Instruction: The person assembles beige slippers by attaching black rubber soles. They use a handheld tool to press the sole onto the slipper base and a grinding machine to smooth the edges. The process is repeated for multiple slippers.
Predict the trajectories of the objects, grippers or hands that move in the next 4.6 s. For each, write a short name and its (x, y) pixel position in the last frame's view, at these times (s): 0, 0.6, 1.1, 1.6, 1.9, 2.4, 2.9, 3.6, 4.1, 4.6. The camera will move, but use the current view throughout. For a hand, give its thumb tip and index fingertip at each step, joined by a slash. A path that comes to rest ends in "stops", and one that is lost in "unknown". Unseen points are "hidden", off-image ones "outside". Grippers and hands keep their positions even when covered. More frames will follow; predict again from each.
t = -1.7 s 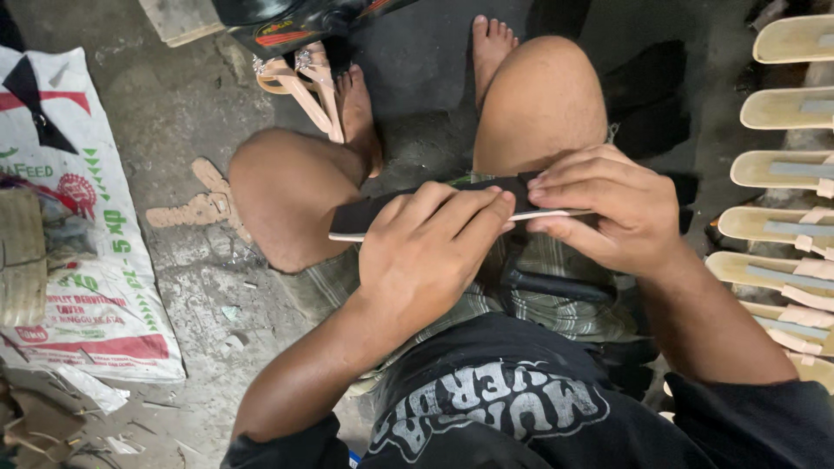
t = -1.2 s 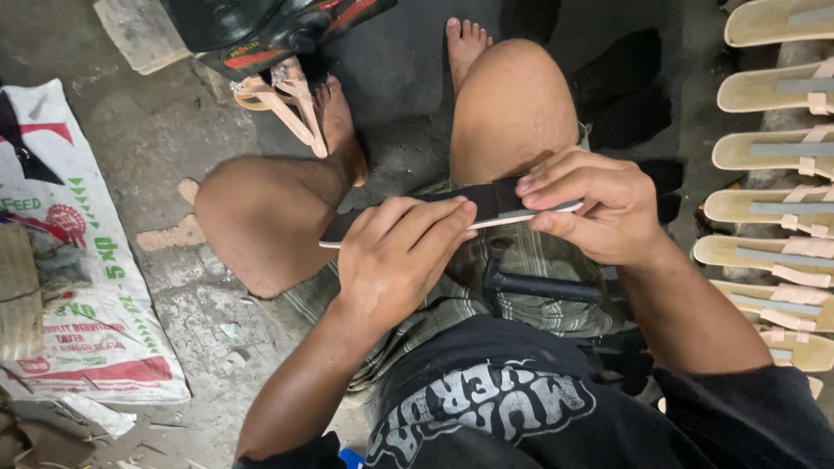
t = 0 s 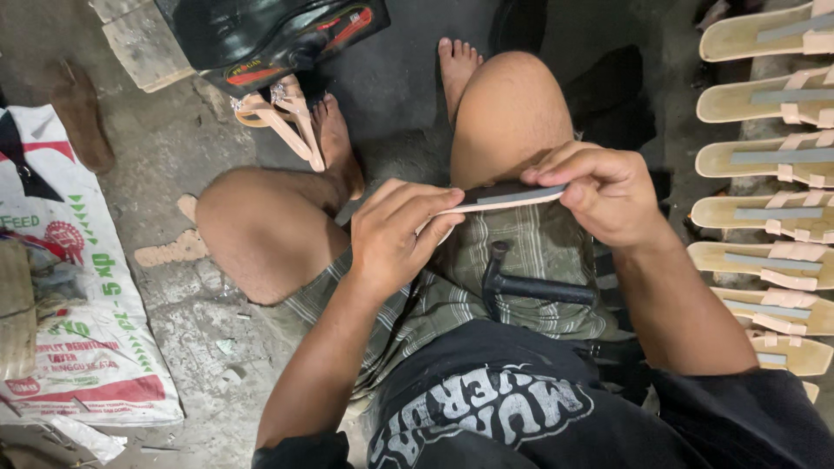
beige slipper with horseshoe buckle: (476, 202) (532, 277) (430, 262) (435, 237) (446, 229) (469, 208) (476, 204) (427, 173) (465, 202) (493, 215)
left hand: (461, 217)/(454, 198) (545, 383)/(532, 328) (415, 370)/(372, 317) (403, 326)/(370, 298) (412, 318)/(375, 285) (425, 283)/(401, 266) (427, 271)/(397, 271) (409, 200)/(394, 166) (430, 224)/(415, 176) (446, 222)/(443, 196)
right hand: (569, 195)/(549, 181) (608, 398)/(598, 327) (419, 355)/(399, 297) (410, 323)/(397, 276) (408, 300)/(389, 262) (439, 267)/(422, 248) (457, 248)/(453, 228) (478, 194)/(472, 177) (503, 184)/(491, 167) (487, 200)/(505, 175)

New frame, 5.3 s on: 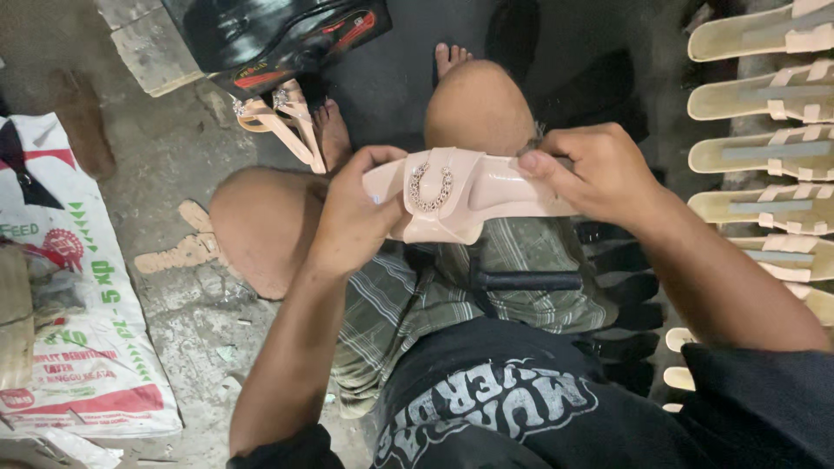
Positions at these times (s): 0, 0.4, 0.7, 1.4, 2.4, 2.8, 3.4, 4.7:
beige slipper with horseshoe buckle: (472, 190) (380, 264) (375, 281) (394, 283) (385, 281) (382, 290) (384, 257) (391, 280)
black-handled hammer: (519, 280) (518, 270) (518, 263) (501, 291) (483, 257) (492, 284) (500, 249) (524, 248)
left hand: (418, 189)/(405, 160) (387, 264)/(325, 156) (412, 307)/(345, 223) (425, 316)/(372, 222) (401, 304)/(350, 198) (401, 312)/(361, 215) (401, 274)/(377, 203) (417, 278)/(410, 234)
right hand: (531, 157)/(545, 161) (490, 303)/(458, 274) (523, 270)/(489, 233) (464, 317)/(456, 302) (446, 294)/(434, 281) (452, 304)/(446, 290) (455, 267)/(454, 250) (465, 284)/(451, 268)

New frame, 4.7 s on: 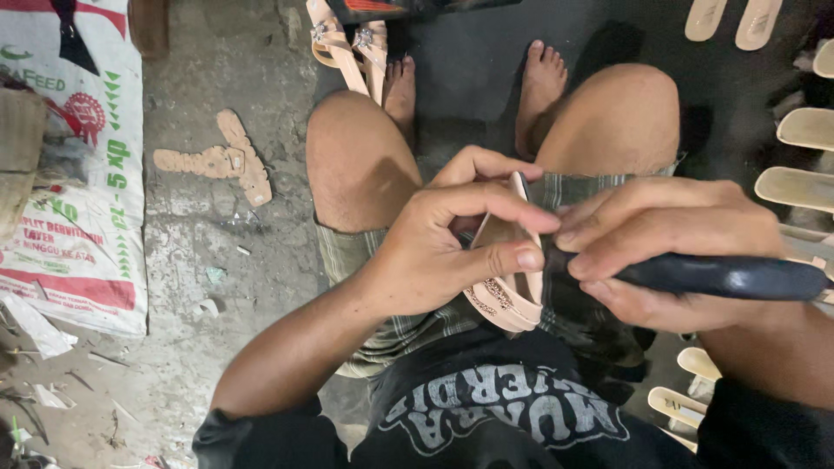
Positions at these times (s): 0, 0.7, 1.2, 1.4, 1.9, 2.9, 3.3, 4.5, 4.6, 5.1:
beige slipper with horseshoe buckle: hidden (461, 257) (464, 259) (459, 258) (460, 259) (505, 209) (474, 231) (496, 209) (499, 186) (749, 62)
black-handled hammer: (691, 274) (593, 309) (585, 336) (586, 353) (575, 341) (595, 357) (585, 359) (616, 338) (566, 334) hidden
left hand: (544, 268)/(548, 221) (497, 320)/(525, 256) (494, 344)/(521, 300) (492, 354)/(518, 305) (500, 388)/(508, 272) (504, 277)/(431, 168) (497, 357)/(493, 233) (511, 315)/(489, 199) (527, 277)/(482, 162) (755, 353)/(832, 299)
right hand: (595, 289)/(587, 269) (541, 319)/(540, 307) (534, 349)/(533, 336) (536, 357)/(534, 350) (532, 361)/(526, 348) (528, 331)/(549, 302) (532, 364)/(531, 350) (554, 338)/(539, 310) (565, 316)/(535, 278) (736, 232)/(716, 211)

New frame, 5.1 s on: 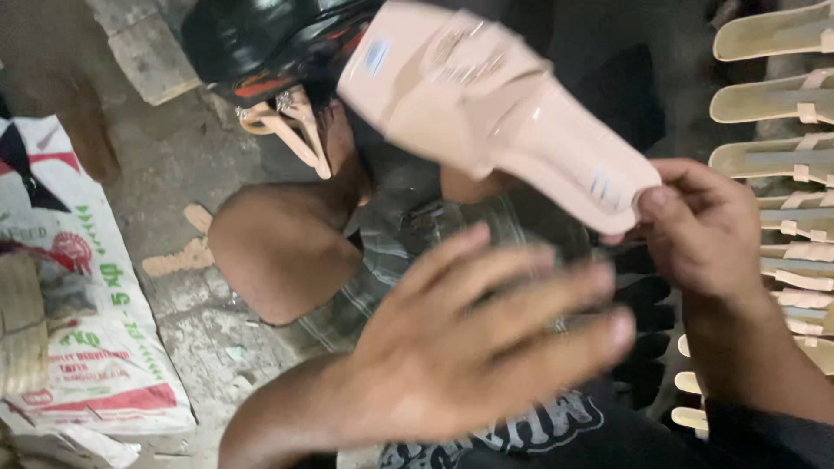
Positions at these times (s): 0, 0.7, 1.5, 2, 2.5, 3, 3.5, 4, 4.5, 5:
beige slipper with horseshoe buckle: (495, 117) outside outside stops
black rubber sole: (267, 26) (267, 26) (267, 26) (267, 26) outside outside outside outside outside outside
left hand: (615, 369)/(656, 307) (421, 97)/(410, 42) (410, 111)/(396, 58) (232, 16)/outside (259, 47)/outside outside outside (253, 4)/outside outside (258, 34)/outside
right hand: (650, 194)/(631, 174) outside (472, 107)/(514, 48) outside (316, 15)/outside outside outside outside outside outside

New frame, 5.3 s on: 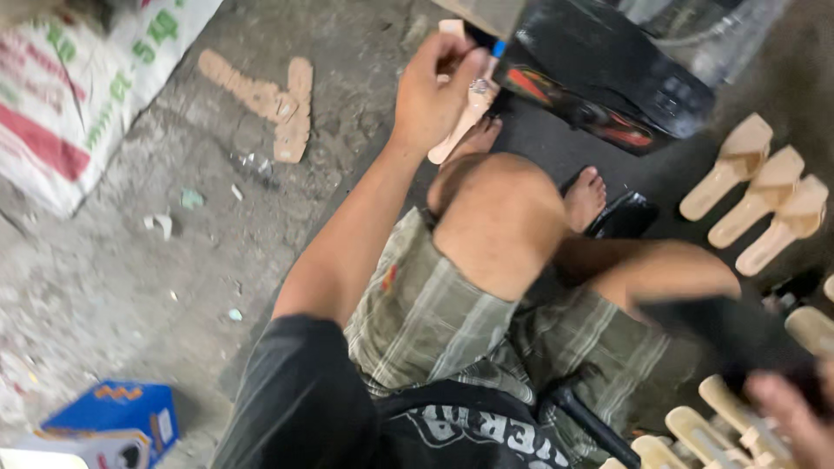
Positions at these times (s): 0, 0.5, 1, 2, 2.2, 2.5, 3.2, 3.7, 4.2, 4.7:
black rubber sole: (736, 341) (663, 401) (657, 394) (629, 366) (629, 366) (629, 366) (629, 366) (629, 366) (628, 405) (675, 455)
beige slipper with jewelled crossed straps: (452, 46) (445, 79) (448, 82) (645, 227) (726, 83) outside outside (654, 195) (553, 385) (571, 381)
left hand: (485, 47)/(473, 42) (456, 107)/(437, 126) (459, 119)/(412, 108) (492, 238)/(531, 156) (578, 195)/(586, 64) (599, 230)/(600, 183) (602, 229)/(607, 162) (619, 137)/(607, 50) (583, 358)/(604, 294) (595, 376)/(616, 293)
right hand: (702, 377)/(713, 345) (717, 403)/(751, 400) (707, 391)/(743, 393) (710, 311)/(729, 275) (765, 196)/(812, 158) outside (758, 51)/(798, 11) (754, 250)/(740, 216) (711, 461)/(706, 452) outside/(718, 461)

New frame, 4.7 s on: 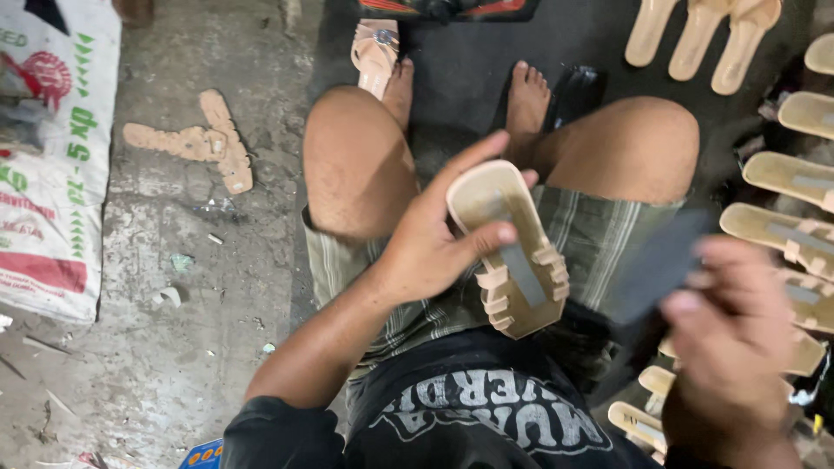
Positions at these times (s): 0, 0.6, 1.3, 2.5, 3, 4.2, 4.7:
black rubber sole: (658, 280) (533, 290) (518, 295) (567, 257) (544, 266) (527, 260) (532, 261)
beige slipper with jewelled crossed straps: (508, 250) (483, 280) (491, 283) (545, 222) (532, 229) (517, 247) (530, 250)
left hand: (508, 228)/(501, 141) (425, 241)/(530, 186) (481, 235)/(500, 191) (534, 296)/(521, 253) (537, 243)/(538, 208) (519, 203)/(524, 186) (530, 195)/(524, 186)
right hand: (698, 301)/(705, 267) (567, 261)/(576, 231) (546, 302)/(562, 255) (612, 226)/(634, 210) (588, 223)/(611, 200) (582, 213)/(602, 196) (600, 207)/(591, 190)

